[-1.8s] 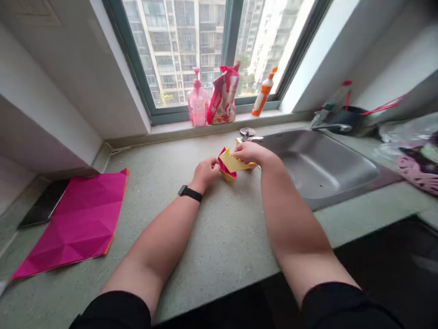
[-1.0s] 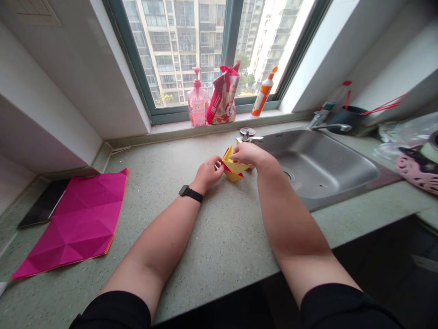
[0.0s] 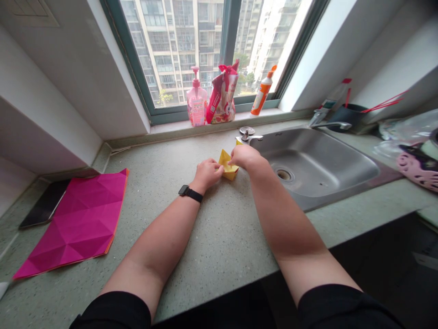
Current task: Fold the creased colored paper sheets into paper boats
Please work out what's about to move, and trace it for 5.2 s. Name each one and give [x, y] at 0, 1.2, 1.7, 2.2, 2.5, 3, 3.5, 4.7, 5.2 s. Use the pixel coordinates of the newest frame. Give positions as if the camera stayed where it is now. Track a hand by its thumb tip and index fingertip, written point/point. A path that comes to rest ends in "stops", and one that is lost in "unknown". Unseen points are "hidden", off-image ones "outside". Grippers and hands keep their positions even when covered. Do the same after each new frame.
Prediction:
creased pink paper sheet: [81, 219] [81, 219] [81, 219] [81, 219] [81, 219] [81, 219] [81, 219] [83, 215] [78, 201]
left hand: [222, 167]/[224, 172] [217, 169]/[221, 167] [218, 168]/[221, 168] [222, 166]/[225, 162] [224, 167]/[225, 167] [207, 166]/[215, 162] [142, 187]/[142, 192] [108, 246]/[103, 248] [62, 223]/[65, 225]
right hand: [229, 166]/[232, 162] [237, 146]/[237, 148] [245, 156]/[243, 155] [244, 157]/[241, 155] [244, 155]/[243, 154] [242, 139]/[241, 139] [175, 164]/[173, 162] [173, 196]/[169, 197] [173, 196]/[169, 196]

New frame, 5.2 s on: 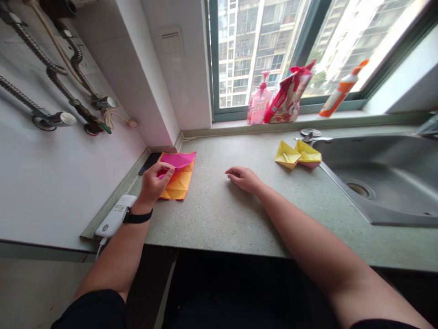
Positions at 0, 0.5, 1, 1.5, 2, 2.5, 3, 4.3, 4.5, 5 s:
creased pink paper sheet: [175, 162] [221, 173] [229, 179] stops
left hand: [174, 169]/[172, 172] [245, 193]/[245, 198] [246, 215]/[258, 210] [248, 229]/[262, 214] [250, 232]/[264, 218] [250, 234]/[264, 216] [250, 235]/[264, 217] [237, 191]/[235, 175] [244, 204]/[246, 187] [249, 243]/[267, 233]
right hand: [228, 176]/[225, 177] [241, 167]/[245, 157] [251, 171]/[251, 159] [229, 178]/[228, 166] [236, 155]/[242, 146] [210, 191]/[203, 175] [219, 158]/[220, 148] [234, 166]/[225, 164] stops

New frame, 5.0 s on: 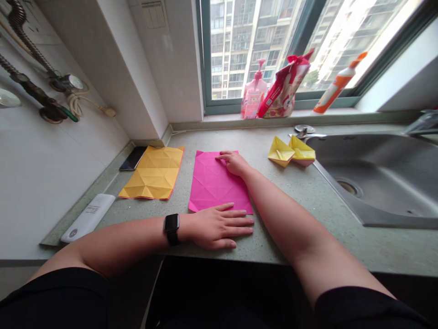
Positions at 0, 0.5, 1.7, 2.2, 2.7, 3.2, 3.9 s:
left hand: [237, 248]/[256, 235] [198, 211]/[206, 204] [195, 169]/[194, 169] [191, 167]/[190, 165] [190, 162]/[190, 163] [192, 168]/[195, 159] [219, 195]/[218, 176]
right hand: [224, 162]/[215, 160] [224, 162]/[215, 160] [252, 133]/[235, 140] [241, 158]/[243, 163] [239, 160]/[239, 161] [239, 163]/[237, 159] [219, 195]/[215, 176]

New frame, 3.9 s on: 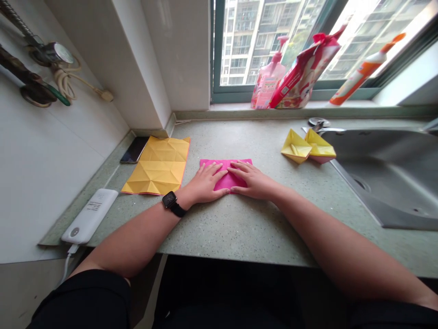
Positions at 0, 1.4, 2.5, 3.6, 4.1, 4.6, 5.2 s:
left hand: [230, 191]/[227, 171] [229, 192]/[227, 172] [207, 182]/[206, 157] [197, 168]/[201, 158] [226, 195]/[235, 184] [221, 190]/[226, 185] [222, 187]/[224, 190]
right hand: [229, 191]/[224, 170] [238, 177]/[234, 162] [230, 195]/[225, 170] [254, 195]/[247, 162] [248, 170]/[239, 166] [248, 173]/[239, 171] [244, 175]/[239, 172]

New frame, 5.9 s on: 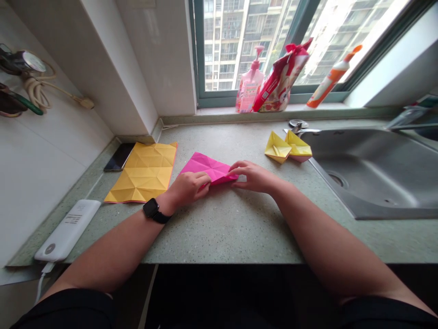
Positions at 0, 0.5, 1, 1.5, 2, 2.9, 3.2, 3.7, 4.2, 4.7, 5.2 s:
creased pink paper sheet: [210, 170] [217, 168] [218, 171] [219, 175] [216, 173] stops
left hand: [208, 185]/[208, 188] [200, 175]/[205, 178] [201, 180]/[206, 178] [199, 186]/[203, 185] [201, 180]/[197, 159] [204, 182]/[212, 180] [209, 182]/[213, 178] [210, 187]/[219, 189] [207, 189]/[222, 190] [204, 191]/[204, 194] [199, 179]/[196, 184]
right hand: [231, 186]/[227, 181] [228, 181]/[224, 171] [230, 179]/[227, 178] [234, 184]/[230, 184] [231, 177]/[230, 154] [228, 177]/[225, 174] [224, 180]/[220, 173] [223, 184]/[220, 172] stops

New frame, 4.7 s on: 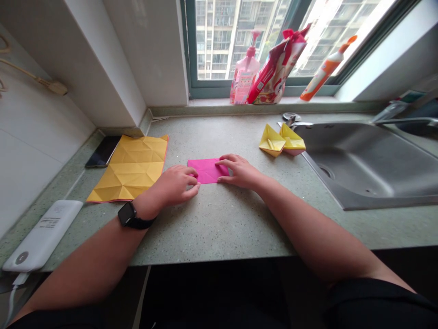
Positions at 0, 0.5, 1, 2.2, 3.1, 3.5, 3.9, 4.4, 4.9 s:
left hand: [198, 186]/[198, 190] [192, 174]/[190, 180] [203, 193]/[211, 188] [204, 193]/[209, 188] [208, 194]/[212, 187] [192, 187]/[190, 191] [187, 185]/[182, 191] [192, 179]/[192, 161] [193, 180]/[195, 166]
right hand: [216, 181]/[213, 166] [217, 181]/[214, 167] [216, 181]/[213, 165] [228, 181]/[222, 160] [218, 180]/[212, 170] [218, 181]/[212, 170] [219, 184]/[211, 171] [220, 185]/[212, 170] [221, 167]/[221, 172]

